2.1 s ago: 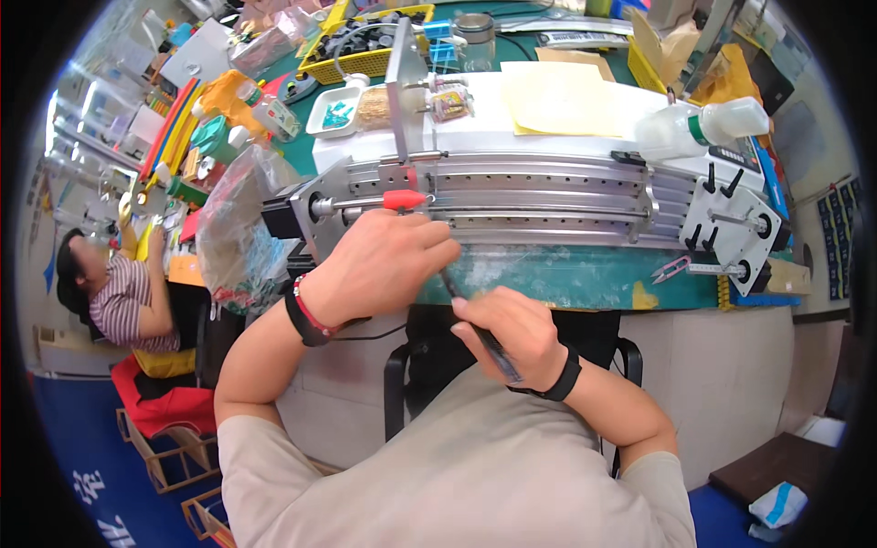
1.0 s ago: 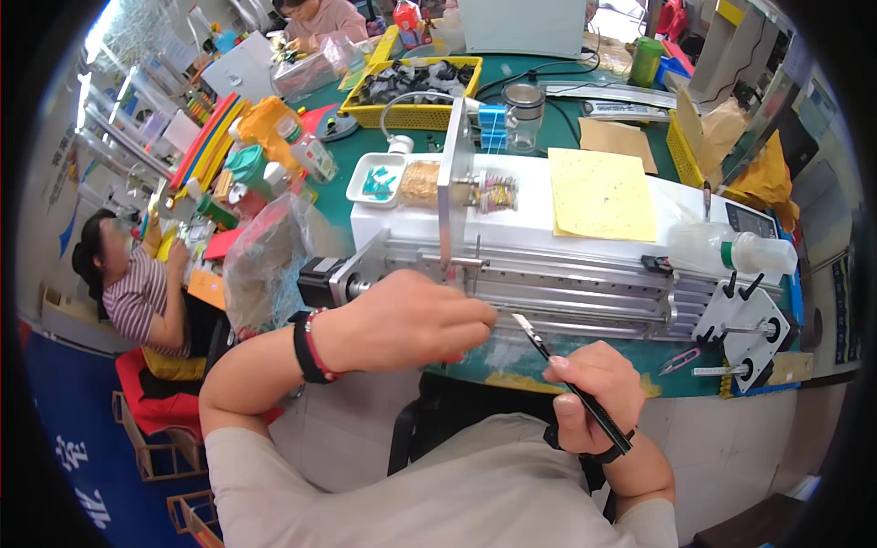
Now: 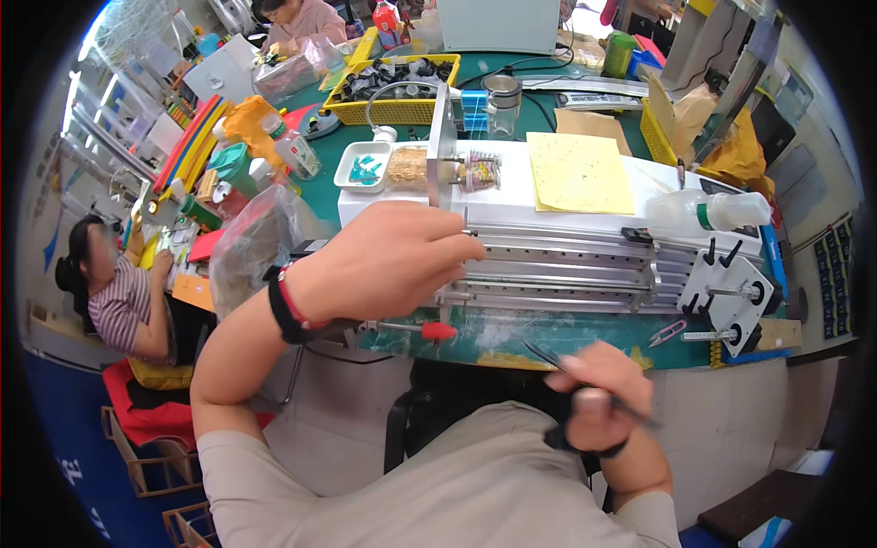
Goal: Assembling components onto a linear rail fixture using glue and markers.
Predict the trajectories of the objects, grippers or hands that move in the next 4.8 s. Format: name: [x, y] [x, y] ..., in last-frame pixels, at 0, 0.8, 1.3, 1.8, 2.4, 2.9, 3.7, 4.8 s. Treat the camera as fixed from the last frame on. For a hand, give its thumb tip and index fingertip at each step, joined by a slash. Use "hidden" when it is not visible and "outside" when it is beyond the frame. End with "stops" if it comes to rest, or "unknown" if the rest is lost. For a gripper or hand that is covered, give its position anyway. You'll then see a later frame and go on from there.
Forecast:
black tweezers: [592, 385] [612, 322] stops
left hand: [455, 271]/[473, 259] [239, 247]/[243, 243] [489, 437]/[486, 431] [545, 399]/[545, 396] [552, 421]/[552, 414] [566, 375]/[579, 334] [568, 438]/[564, 416] [693, 425]/[697, 420]
right hand: [570, 391]/[563, 363] [721, 310]/[719, 329] [729, 323]/[719, 330] [724, 331]/[716, 329] [695, 336]/[689, 341] [679, 335]/[675, 343] [575, 425]/[580, 423] [691, 426]/[696, 427]

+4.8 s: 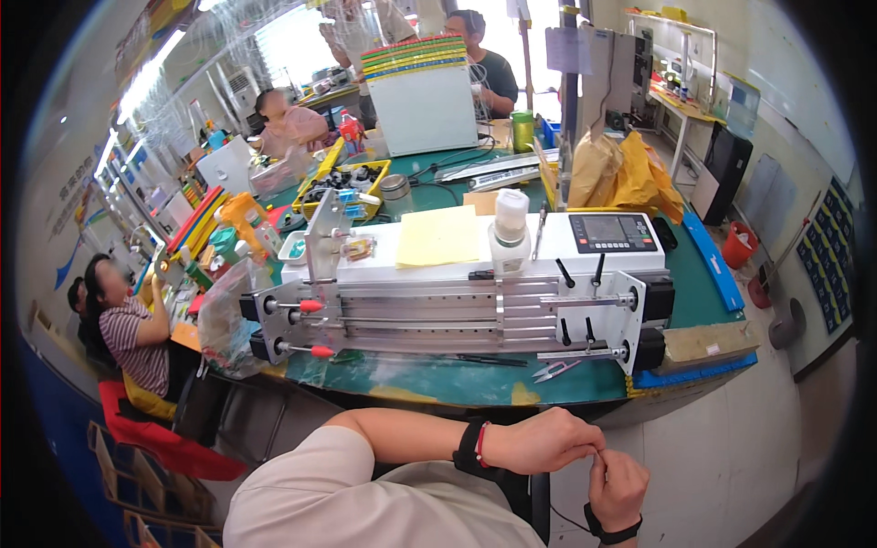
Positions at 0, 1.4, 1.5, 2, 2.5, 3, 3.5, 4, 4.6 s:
left hand: [591, 453]/[598, 448] [493, 468]/[502, 462] [465, 456]/[464, 455] [462, 442]/[463, 438] [463, 439]/[464, 437] [464, 438]/[465, 434] [465, 441]/[465, 438] [456, 441]/[455, 439] [447, 440]/[446, 437]
right hand: [601, 458]/[605, 457] [647, 377]/[648, 385] [622, 321]/[625, 343] [637, 295]/[637, 312] [651, 300]/[649, 312] [658, 297]/[654, 306] [658, 292]/[654, 304] [599, 311]/[591, 319] [570, 314]/[564, 317]

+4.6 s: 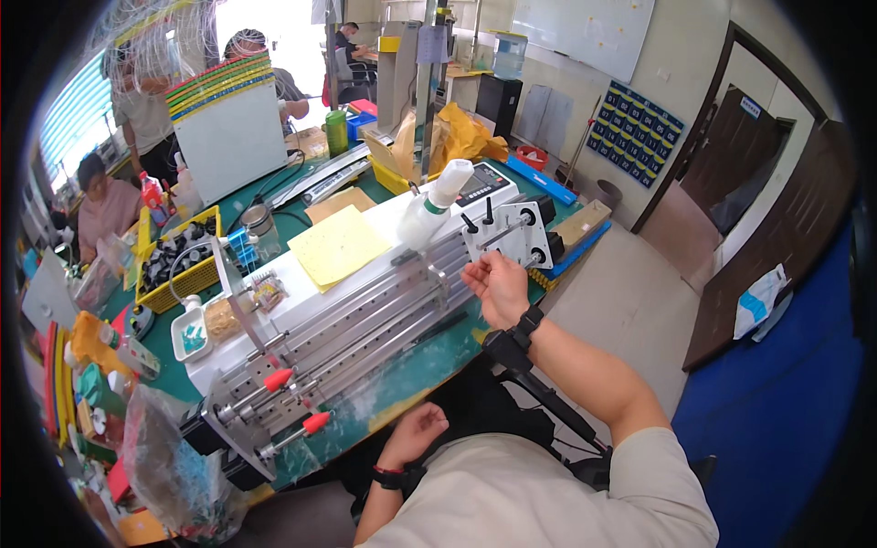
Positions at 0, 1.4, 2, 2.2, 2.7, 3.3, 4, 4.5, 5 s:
brown tape-wrapped block: [581, 225] [581, 225] [581, 225] [581, 225] [581, 225] [586, 220] [579, 205] [588, 219] [576, 228]
flat blue card: [581, 248] [581, 248] [581, 248] [581, 248] [581, 248] [581, 248] [565, 252] [619, 267] [629, 296]
left hand: [447, 423]/[444, 423] [481, 387]/[461, 369] [547, 307]/[557, 281] [536, 307]/[548, 275] [613, 266]/[608, 251] [580, 247]/[569, 223] [576, 224]/[561, 206] [586, 237]/[574, 223] [608, 264]/[600, 239]
right hand: [484, 253]/[481, 258] [492, 382]/[496, 376] [573, 295]/[577, 292] [554, 285]/[557, 283] [635, 240]/[637, 235] [593, 252]/[593, 242] [582, 262]/[569, 235] [629, 284]/[621, 250] [634, 315]/[637, 281]

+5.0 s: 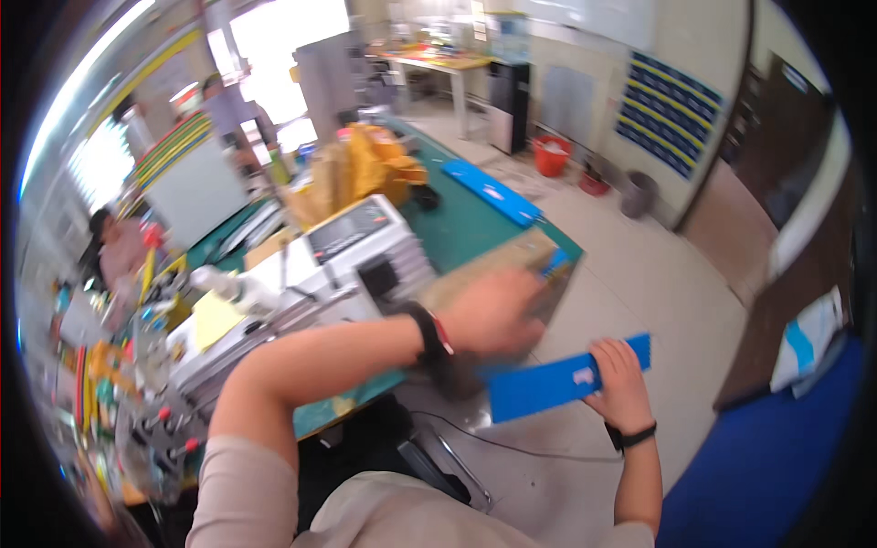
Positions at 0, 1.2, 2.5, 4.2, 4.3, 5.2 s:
flat blue card: [569, 379] [674, 526] [494, 186] [500, 188] stops
flat blue card: [552, 264] [552, 264] [552, 264] [505, 307] stops
left hand: [539, 331]/[537, 291] [498, 447]/[506, 437] [341, 439]/[333, 424] [446, 334]/[426, 310] [446, 334]/[425, 310] [457, 372]/[425, 327]
right hand: [590, 395]/[598, 352] [693, 508]/[696, 507] [517, 214]/[523, 195] [555, 268]/[555, 258] [555, 266]/[556, 257] [575, 274]/[576, 274]

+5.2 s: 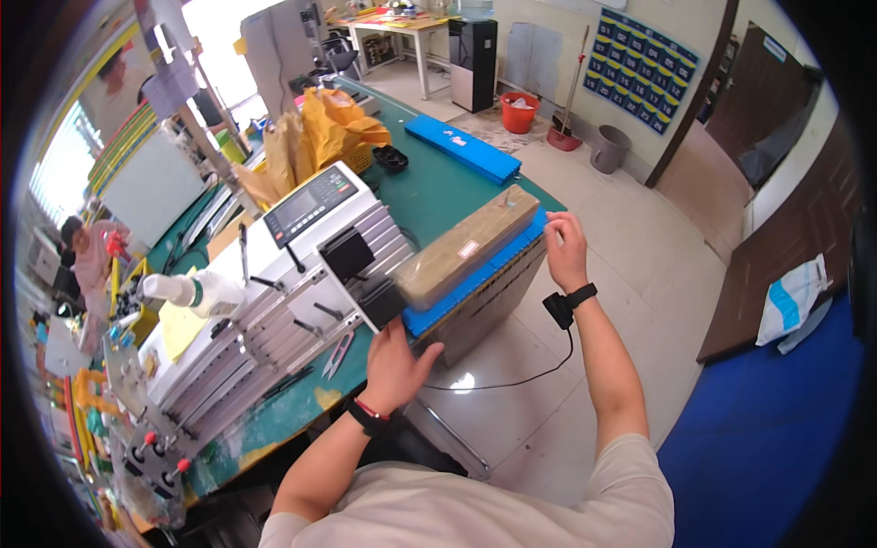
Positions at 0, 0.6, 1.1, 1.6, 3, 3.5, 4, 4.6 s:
thin clear line with metal tip: [552, 227] [433, 347] [294, 467] [298, 438] [343, 334] [350, 431] [353, 324] [349, 332]
left hand: [435, 348]/[394, 303] [369, 457]/[368, 439] [289, 473]/[282, 469] [293, 442]/[293, 442] [327, 335]/[328, 340] [320, 390]/[343, 372] [325, 338]/[334, 316] [336, 329]/[347, 320]
right hand: [548, 229]/[549, 229] [621, 342]/[617, 333] [301, 468]/[303, 464] [304, 441]/[309, 443] [352, 339]/[360, 348] [355, 423]/[359, 433] [354, 315]/[359, 327] [350, 333]/[355, 341]

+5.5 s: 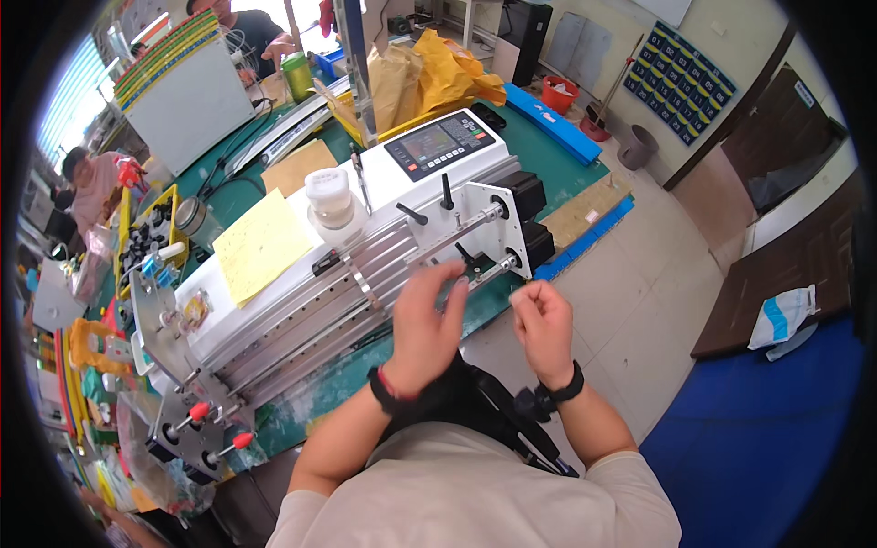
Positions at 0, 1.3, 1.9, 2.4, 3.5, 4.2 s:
thin clear line with metal tip: [514, 295] [440, 316] [390, 435] [257, 429] [310, 429] hidden
left hand: [464, 292]/[463, 278] [306, 485]/[306, 483] [259, 438]/[251, 437] [262, 438]/[248, 435] [261, 452]/[258, 453] [368, 443]/[360, 439]
right hand: [513, 294]/[515, 304] [442, 308]/[443, 316] [374, 414]/[368, 404] [265, 419]/[260, 407] [319, 424]/[319, 417] [625, 231]/[629, 228]

